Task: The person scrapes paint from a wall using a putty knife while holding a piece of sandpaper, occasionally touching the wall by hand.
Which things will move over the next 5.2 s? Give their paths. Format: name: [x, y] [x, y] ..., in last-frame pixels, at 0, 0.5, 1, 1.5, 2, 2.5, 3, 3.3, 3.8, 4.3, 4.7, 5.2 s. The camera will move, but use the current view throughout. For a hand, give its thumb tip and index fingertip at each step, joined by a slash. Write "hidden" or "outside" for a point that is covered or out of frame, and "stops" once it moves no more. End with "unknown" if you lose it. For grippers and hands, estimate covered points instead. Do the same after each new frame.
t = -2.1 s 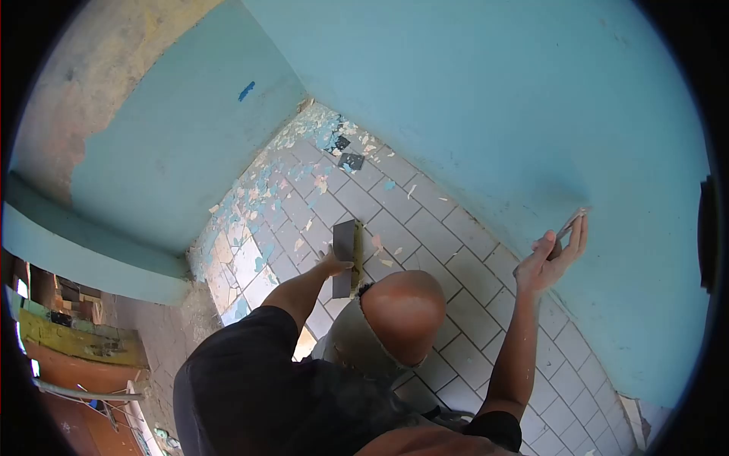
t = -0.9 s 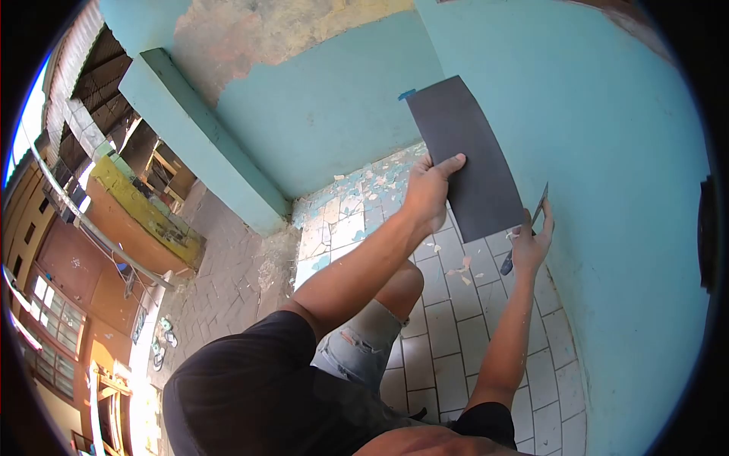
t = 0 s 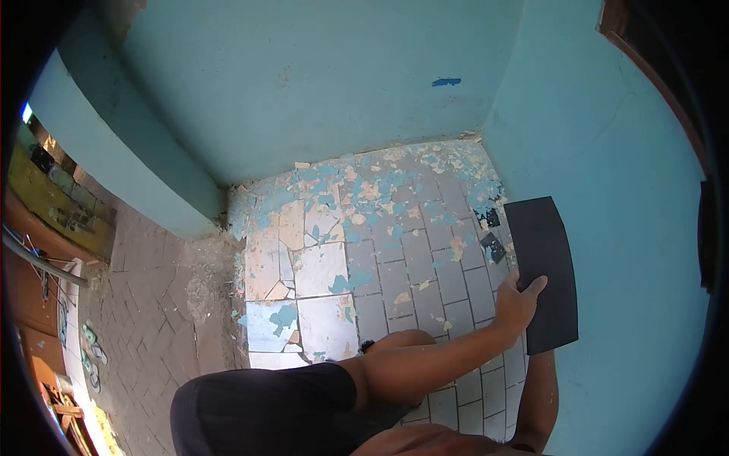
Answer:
black sandpaper sheet: [546, 271] [423, 163] [273, 194] [370, 101] [378, 137] [322, 221] [302, 203] stops
metal putty knife: [508, 291] [479, 217] [386, 189] [371, 192] [422, 164] [459, 57] [398, 18] [421, 7] outside outside [405, 32] [429, 32]
left hand: [542, 275]/[539, 269] [412, 189]/[411, 189] [259, 223]/[251, 218] [325, 132]/[314, 129] [343, 160]/[337, 156] [311, 243]/[305, 239] [319, 90]/[324, 61] [316, 4]/outside outside outside outside outside
right hand: [517, 305]/[525, 292] [476, 217]/[484, 218] [397, 195]/[391, 175] [378, 203]/[372, 182] [419, 171]/[426, 156] [453, 60]/[470, 53] [394, 21]/[409, 18] [420, 12]/[411, 6] outside outside [403, 35]/[410, 33] [423, 99]/[433, 103]

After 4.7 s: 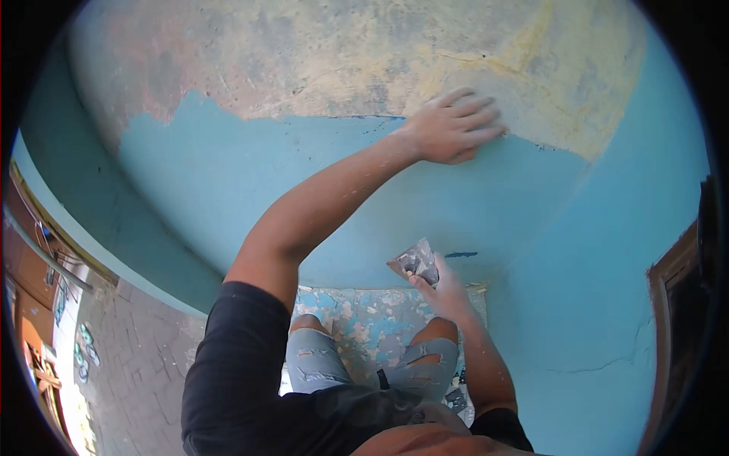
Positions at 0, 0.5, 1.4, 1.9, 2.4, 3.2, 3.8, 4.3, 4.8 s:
metal putty knife: [419, 264] [447, 263] [491, 261] [529, 162] [521, 162] [511, 165] [503, 167] [513, 165] [504, 164]
left hand: [473, 145]/[503, 130] [531, 143]/[553, 120] [483, 111]/[516, 84] [426, 93]/[440, 63] stops
right hand: [412, 280]/[426, 258] [412, 335]/[425, 330] [491, 257]/[501, 252] [517, 147]/[531, 158] [510, 145]/[523, 164] [500, 148]/[509, 166] [496, 148]/[501, 167] [505, 146]/[510, 167] [495, 145]/[504, 165]

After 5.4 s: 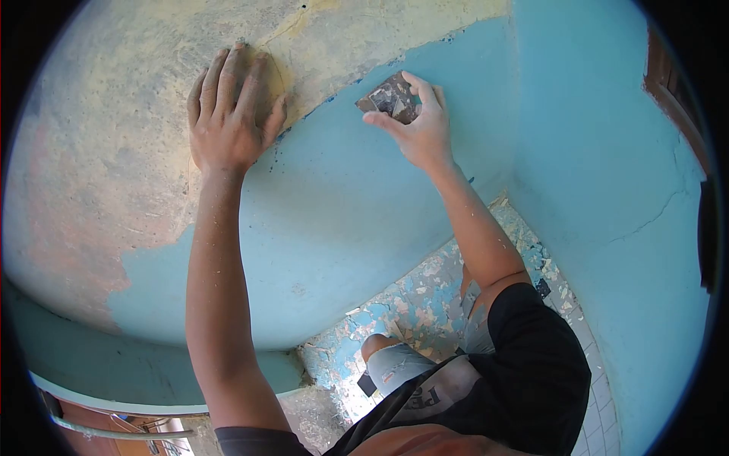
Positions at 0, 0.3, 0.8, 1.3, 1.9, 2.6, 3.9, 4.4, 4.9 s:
metal putty knife: [395, 103] [397, 100] [369, 122] [356, 119] [345, 120] [364, 98] [389, 78] [388, 82] [400, 68]
right hand: [371, 112]/[409, 74] [373, 123]/[399, 73] [348, 143]/[371, 98] [335, 133]/[367, 93] [319, 133]/[360, 92] [339, 107]/[380, 71] [369, 80]/[403, 57] [371, 79]/[405, 58] [385, 65]/[420, 50]

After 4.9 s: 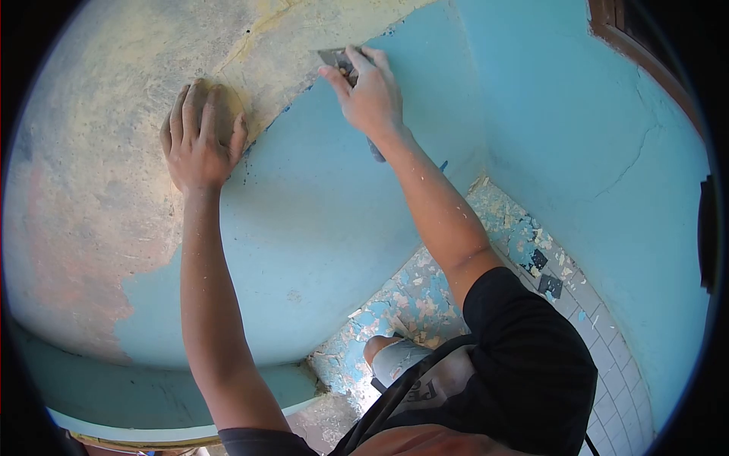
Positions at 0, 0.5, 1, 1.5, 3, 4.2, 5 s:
metal putty knife: [344, 68] [363, 57] [350, 95] [344, 86] [349, 77] [353, 65] [368, 60]
right hand: [328, 68]/[361, 48] [343, 55]/[372, 40] [331, 103]/[357, 71] [320, 97]/[359, 66] [329, 68]/[370, 45] [334, 61]/[374, 47] [345, 60]/[381, 49]

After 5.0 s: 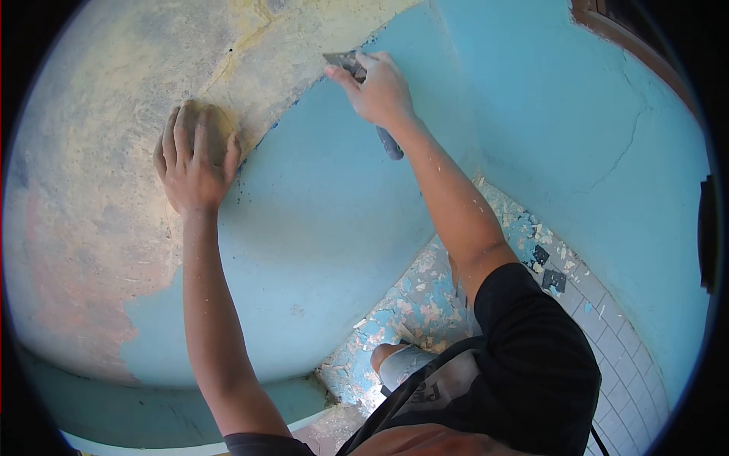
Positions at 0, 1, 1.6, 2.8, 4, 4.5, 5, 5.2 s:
metal putty knife: [352, 70] [369, 51] [361, 59] [387, 36] [390, 28] [394, 28] [397, 27] [392, 33]
right hand: [329, 71]/[365, 57] [346, 53]/[380, 40] [340, 67]/[373, 42] [364, 35]/[391, 27] [368, 31]/[400, 16] [371, 25]/[401, 17] [376, 22]/[404, 14] [371, 24]/[397, 18]

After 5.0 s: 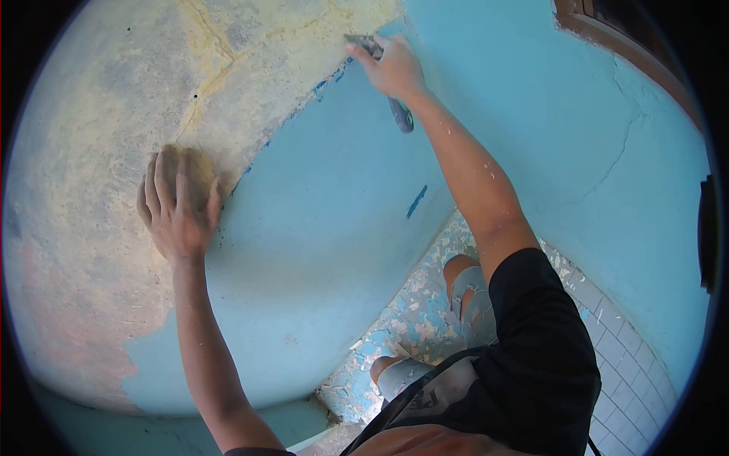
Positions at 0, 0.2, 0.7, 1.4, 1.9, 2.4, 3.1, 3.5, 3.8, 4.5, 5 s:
metal putty knife: [370, 49] [365, 57] [371, 58] [377, 45] [367, 67] [375, 52] [393, 74] [402, 64] [398, 62] [403, 81] [404, 86]
right hand: [347, 46]/[378, 33] [341, 49]/[370, 39] [349, 50]/[377, 39] [352, 51]/[383, 39] [350, 68]/[377, 46] [356, 52]/[388, 40] [381, 82]/[398, 61] [389, 59]/[393, 51] [386, 54]/[389, 42] [389, 51]/[389, 47] [391, 54]/[390, 50]

